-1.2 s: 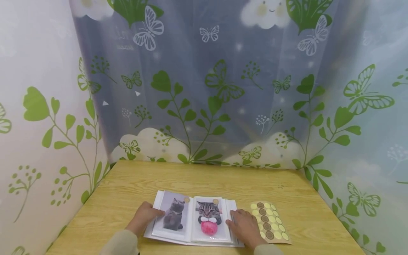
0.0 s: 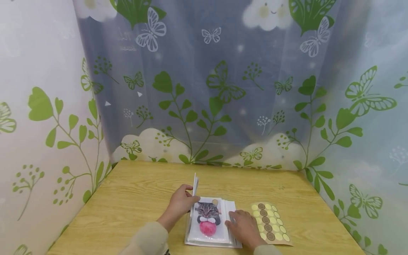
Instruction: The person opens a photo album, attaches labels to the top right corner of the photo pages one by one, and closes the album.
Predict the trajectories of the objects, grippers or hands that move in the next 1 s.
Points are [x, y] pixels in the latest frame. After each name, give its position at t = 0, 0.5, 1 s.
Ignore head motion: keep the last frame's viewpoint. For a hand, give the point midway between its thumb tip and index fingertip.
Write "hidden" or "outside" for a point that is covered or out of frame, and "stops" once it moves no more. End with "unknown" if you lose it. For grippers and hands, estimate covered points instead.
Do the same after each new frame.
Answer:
left hand: [196, 190] [209, 190] unknown

